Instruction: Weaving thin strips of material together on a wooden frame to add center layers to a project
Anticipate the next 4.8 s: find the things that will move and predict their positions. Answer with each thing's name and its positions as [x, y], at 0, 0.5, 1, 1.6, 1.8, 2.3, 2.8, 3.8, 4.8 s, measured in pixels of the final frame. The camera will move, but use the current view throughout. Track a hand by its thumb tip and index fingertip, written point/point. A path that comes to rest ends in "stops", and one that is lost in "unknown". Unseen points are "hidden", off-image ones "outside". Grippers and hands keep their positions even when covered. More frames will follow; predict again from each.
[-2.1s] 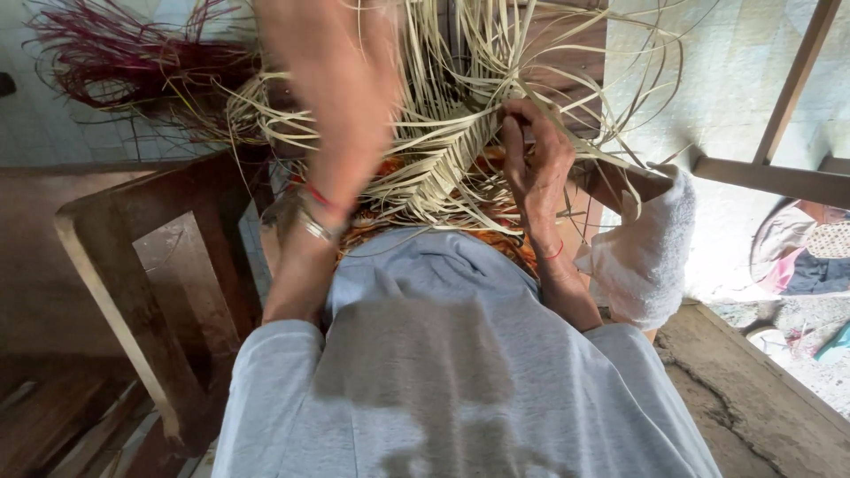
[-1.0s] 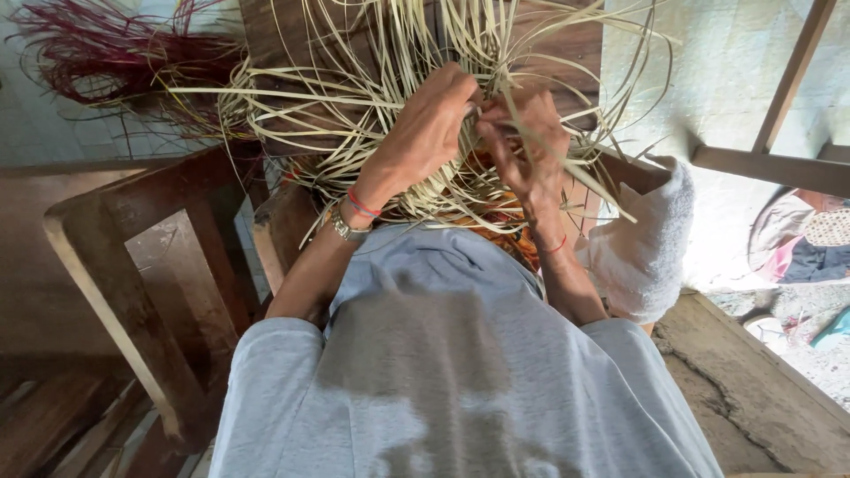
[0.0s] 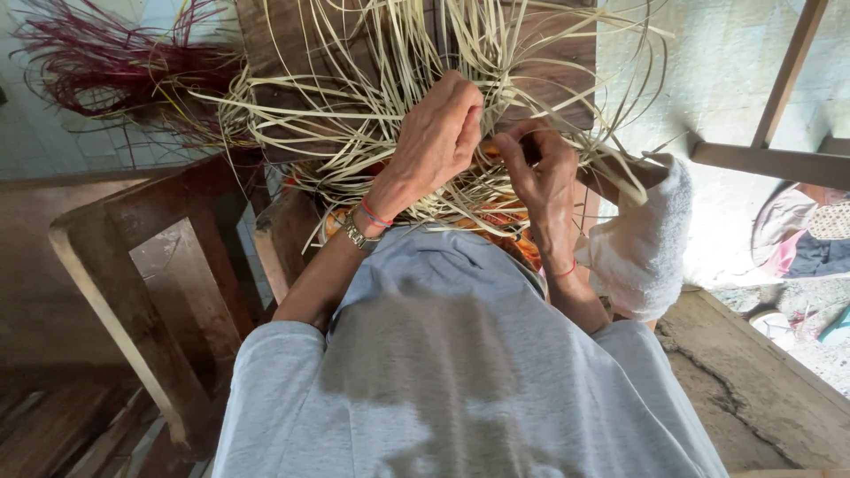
left hand: [467, 111]/[473, 114] [470, 114]/[476, 121] [479, 119]/[480, 121] [475, 110]/[478, 115] [479, 106]/[475, 114] [473, 113]/[476, 119] [490, 127]/[488, 119] [484, 104]/[478, 115] [472, 114]/[475, 116]
right hand: [500, 137]/[502, 148] [483, 150]/[483, 165] [516, 126]/[505, 135] [499, 108]/[498, 110] [490, 136]/[494, 136] [485, 143]/[483, 153] [572, 101]/[568, 108] [495, 170]/[496, 178] [500, 101]/[498, 106]

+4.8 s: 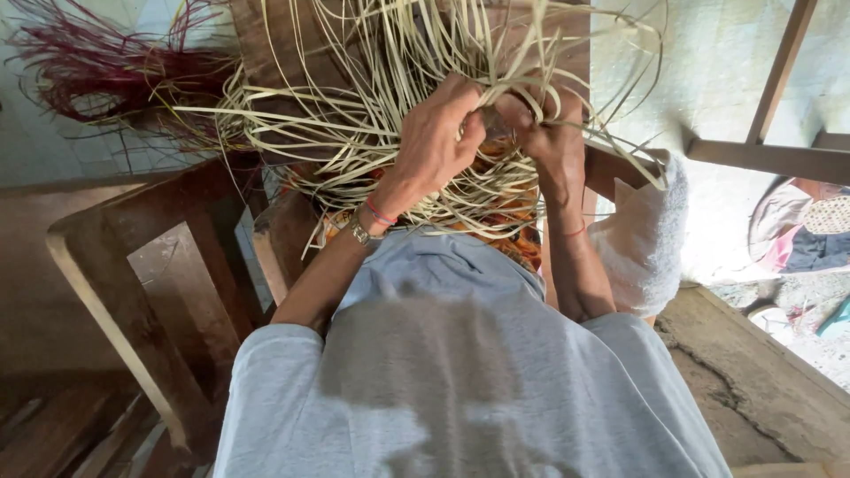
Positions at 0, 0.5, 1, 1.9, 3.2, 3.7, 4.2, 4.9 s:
pale woven palm-strip piece with loose ends: [452, 143] [448, 147] [460, 142] [465, 144] [466, 134] [469, 135] [470, 126] [466, 133]
left hand: [474, 112]/[477, 113] [485, 107]/[470, 120] [486, 106]/[479, 115] [494, 97]/[465, 109] [491, 99]/[490, 102] [495, 91]/[496, 86] [497, 101]/[500, 93] [507, 105]/[476, 111]
right hand: [502, 97]/[500, 103] [498, 68]/[498, 74] [509, 56]/[507, 81] [562, 212]/[553, 190] [524, 98]/[514, 87] [519, 106]/[517, 91] [614, 172]/[608, 128] [539, 149]/[542, 108]

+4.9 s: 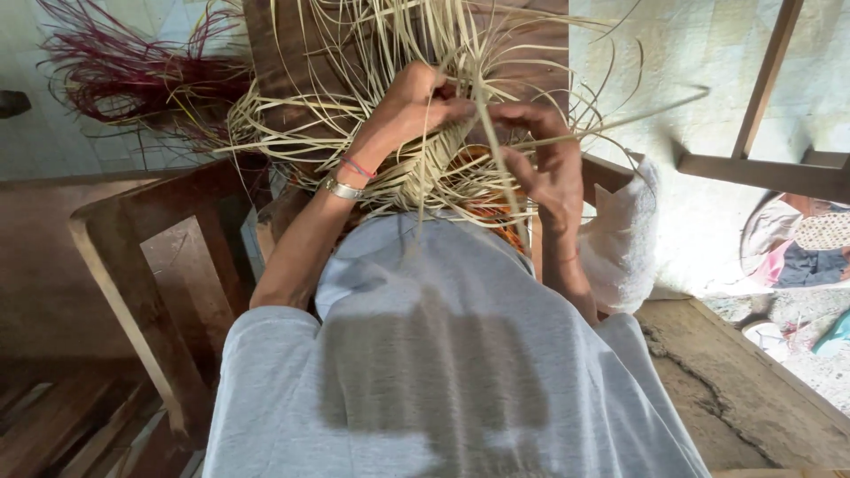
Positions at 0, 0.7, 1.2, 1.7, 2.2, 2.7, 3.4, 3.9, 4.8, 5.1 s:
left hand: [480, 112]/[454, 117] [328, 137]/[292, 73] [444, 100]/[439, 111] [435, 106]/[446, 98] [449, 111]/[446, 117] [439, 129]/[450, 125] [460, 127]/[456, 131] [456, 133]/[467, 133] [450, 134]/[460, 137] [469, 134]/[468, 129]
right hand: [499, 149]/[502, 113] [463, 137]/[466, 106] [470, 194]/[466, 164] [462, 96]/[456, 80] [454, 140]/[456, 124] [457, 147]/[457, 156] [480, 102]/[491, 94] [506, 120]/[504, 122] [479, 150]/[475, 151] [521, 132]/[509, 109]

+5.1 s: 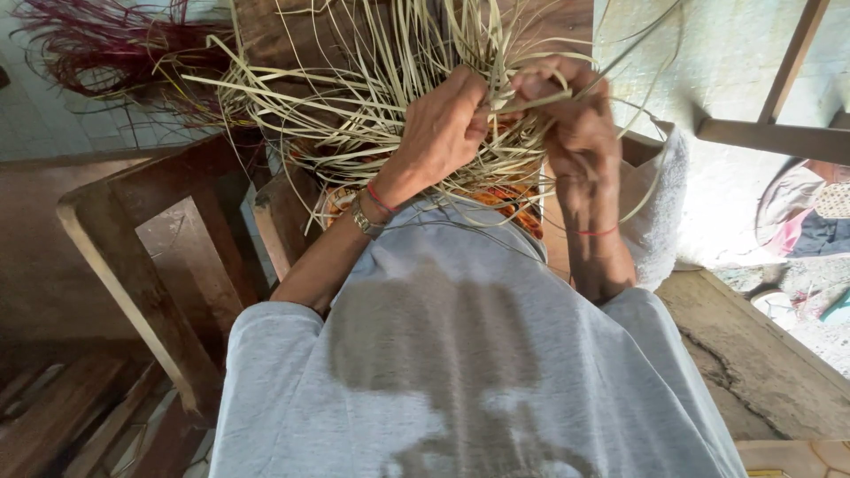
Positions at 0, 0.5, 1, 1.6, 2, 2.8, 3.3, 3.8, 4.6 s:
left hand: [480, 107]/[479, 103] [478, 99]/[475, 103] [479, 97]/[485, 98] [481, 86]/[485, 99] [485, 92]/[486, 92] [495, 97]/[490, 101] [495, 95]/[493, 98] stops
right hand: [542, 107]/[529, 81] [502, 68]/[504, 86] [523, 107]/[520, 110] [503, 121]/[503, 132] [554, 76]/[552, 70] [537, 81]/[532, 89] [536, 111]/[540, 105] [836, 108]/[776, 129] [604, 230]/[610, 220]

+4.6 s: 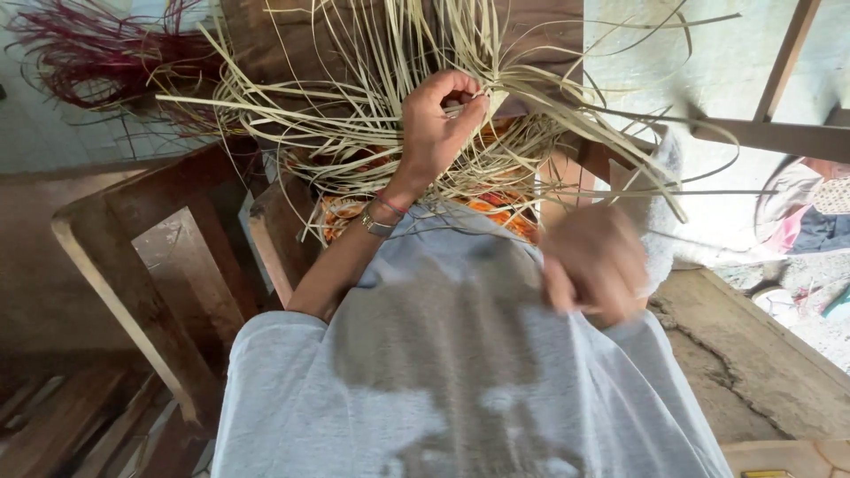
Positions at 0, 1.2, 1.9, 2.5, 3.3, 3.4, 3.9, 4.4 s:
left hand: [482, 100]/[479, 97] [496, 73]/[463, 100] [472, 95]/[436, 94] [470, 98]/[434, 91] [484, 87]/[452, 84] [488, 86]/[451, 85] [489, 86]/[451, 86] [483, 90]/[461, 87]
right hand: [588, 237]/[594, 226] [569, 286]/[573, 266] [457, 139]/[452, 124] [420, 119]/[422, 112] [412, 152]/[402, 143] [411, 150]/[403, 148] [410, 149]/[401, 154] [408, 151]/[396, 155]

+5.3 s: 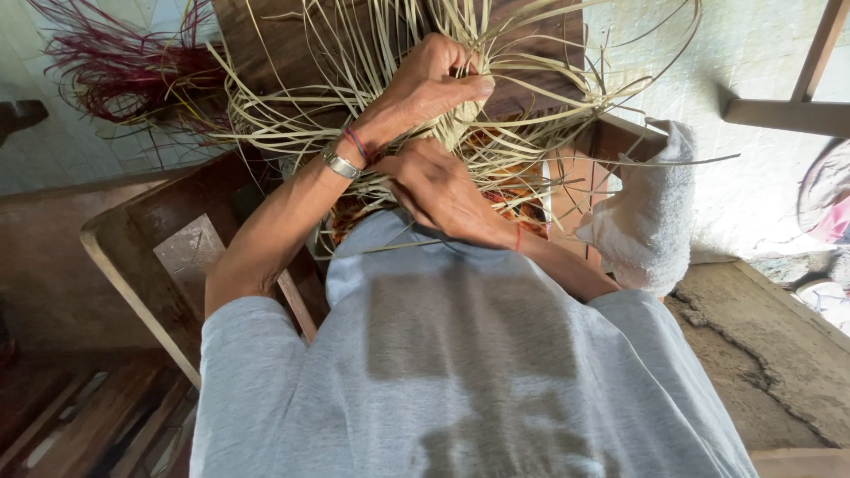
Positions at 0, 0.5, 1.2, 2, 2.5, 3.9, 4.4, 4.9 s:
left hand: [492, 87]/[455, 100] [437, 138]/[448, 111] [178, 157]/[121, 108] [431, 90]/[431, 78] [422, 98]/[437, 98] [456, 95]/[455, 97] [458, 95]/[461, 88] [460, 85]/[453, 97]
right hand: [389, 180]/[384, 172] [475, 142]/[478, 106] [500, 154]/[479, 103] [475, 90]/[469, 82] [452, 103]/[457, 108] [476, 90]/[472, 99] [485, 95]/[486, 83] [483, 141]/[484, 157]

